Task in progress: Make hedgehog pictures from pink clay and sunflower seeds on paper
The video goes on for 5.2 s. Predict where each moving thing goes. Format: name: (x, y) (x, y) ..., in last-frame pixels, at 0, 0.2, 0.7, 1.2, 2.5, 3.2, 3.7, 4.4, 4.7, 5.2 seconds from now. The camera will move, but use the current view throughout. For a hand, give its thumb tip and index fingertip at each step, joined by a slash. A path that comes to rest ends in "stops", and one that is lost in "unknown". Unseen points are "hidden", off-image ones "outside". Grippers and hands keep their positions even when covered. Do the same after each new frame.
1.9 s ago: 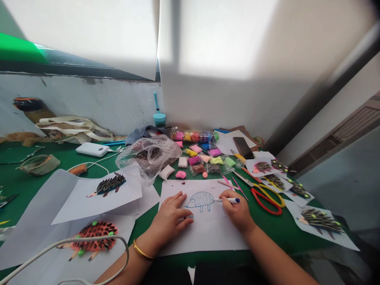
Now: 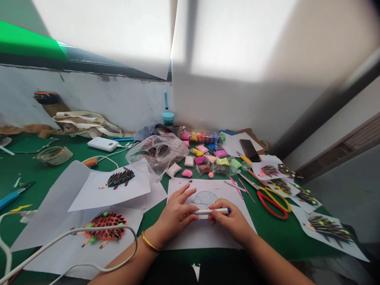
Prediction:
white marker with blue end: (214, 211) (212, 211) (221, 202) (227, 178) (236, 180) stops
salmon-pink clay ball: (211, 175) (211, 175) (211, 175) (211, 175) (196, 208) (197, 212) (195, 190) (196, 192) (199, 192) (199, 194)
left hand: (197, 216)/(199, 212) (197, 214)/(199, 213) (200, 217)/(199, 196) (196, 226)/(194, 190) (201, 206)/(195, 214) (204, 211)/(201, 216) (198, 189)/(194, 196) (199, 190)/(198, 195) (199, 194)/(201, 194) (199, 196)/(199, 194)
right hand: (212, 210)/(211, 210) (211, 209)/(210, 209) (221, 200)/(219, 199) (228, 179)/(225, 176) (201, 217)/(198, 203) (199, 218)/(193, 207) (215, 188)/(210, 186) (208, 195)/(205, 187) (198, 196)/(195, 193) (200, 197)/(199, 197)

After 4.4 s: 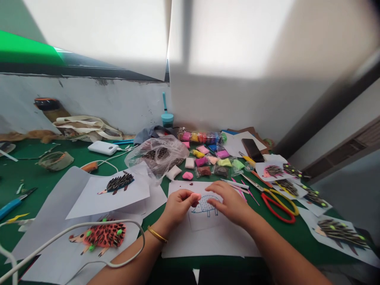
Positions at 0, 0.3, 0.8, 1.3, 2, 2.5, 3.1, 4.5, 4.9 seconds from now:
salmon-pink clay ball: (197, 196) (200, 196) (200, 198) (200, 198) (201, 202) (216, 184) hidden (213, 182) (213, 182)
small pinch of pink clay: hidden hidden hidden hidden hidden (191, 193) (193, 195) (196, 205) (199, 203)
left hand: (199, 195)/(198, 199) (199, 198)/(202, 198) (200, 200)/(200, 199) (199, 200)/(200, 193) (201, 202)/(200, 204) (193, 194)/(193, 193) (197, 194)/(193, 196) (202, 203)/(196, 194) (203, 202)/(201, 207)
right hand: (209, 199)/(206, 191) (199, 200)/(196, 198) (200, 201)/(200, 202) (201, 200)/(201, 202) (203, 204)/(203, 208) (215, 184)/(213, 184) (205, 192)/(201, 190) (197, 206)/(195, 197) (199, 206)/(200, 205)

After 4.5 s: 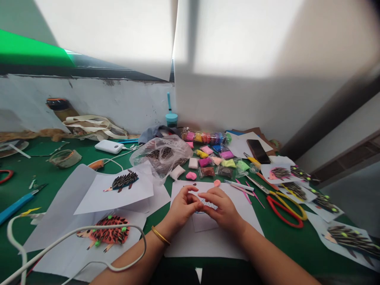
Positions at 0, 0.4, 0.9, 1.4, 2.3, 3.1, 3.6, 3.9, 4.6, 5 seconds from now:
left hand: (205, 203)/(200, 195) (207, 202)/(205, 208) (202, 198)/(202, 205) (203, 201)/(203, 203) (206, 203)/(204, 204) (207, 203)/(204, 209) (206, 202)/(204, 210) (207, 205)/(205, 208) (205, 205)/(202, 206) (203, 202)/(201, 204)
right hand: (201, 207)/(198, 197) (203, 206)/(204, 206) (205, 202)/(200, 199) (204, 200)/(201, 200) (206, 200)/(204, 202) (202, 208)/(199, 202) (203, 208)/(201, 204) (205, 204)/(203, 205) (204, 199)/(205, 203) (206, 204)/(198, 200)

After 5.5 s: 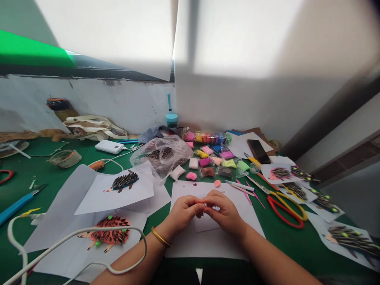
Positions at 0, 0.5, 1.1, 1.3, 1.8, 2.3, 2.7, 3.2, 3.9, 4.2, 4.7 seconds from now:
small pinch of pink clay: (204, 207) (201, 202) (202, 206) (202, 203) stops
left hand: (206, 204)/(204, 212) (204, 200)/(203, 204) (205, 203)/(203, 208) (204, 201)/(203, 205) (203, 202)/(201, 194) (202, 200)/(202, 202) (203, 201)/(203, 201) (203, 201)/(203, 199) (202, 199)/(201, 200) stops

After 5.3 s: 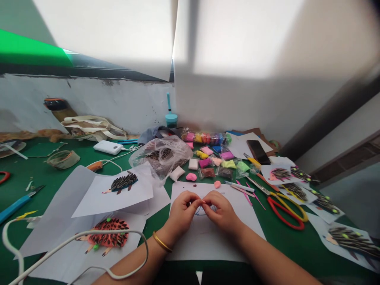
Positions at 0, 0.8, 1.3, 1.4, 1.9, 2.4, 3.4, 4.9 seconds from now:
left hand: (201, 200)/(201, 202) (201, 201)/(201, 204) (202, 200)/(201, 203) (202, 200)/(201, 203) (201, 201)/(201, 201) (205, 204)/(202, 194) (201, 202)/(200, 205) (204, 202)/(202, 207)

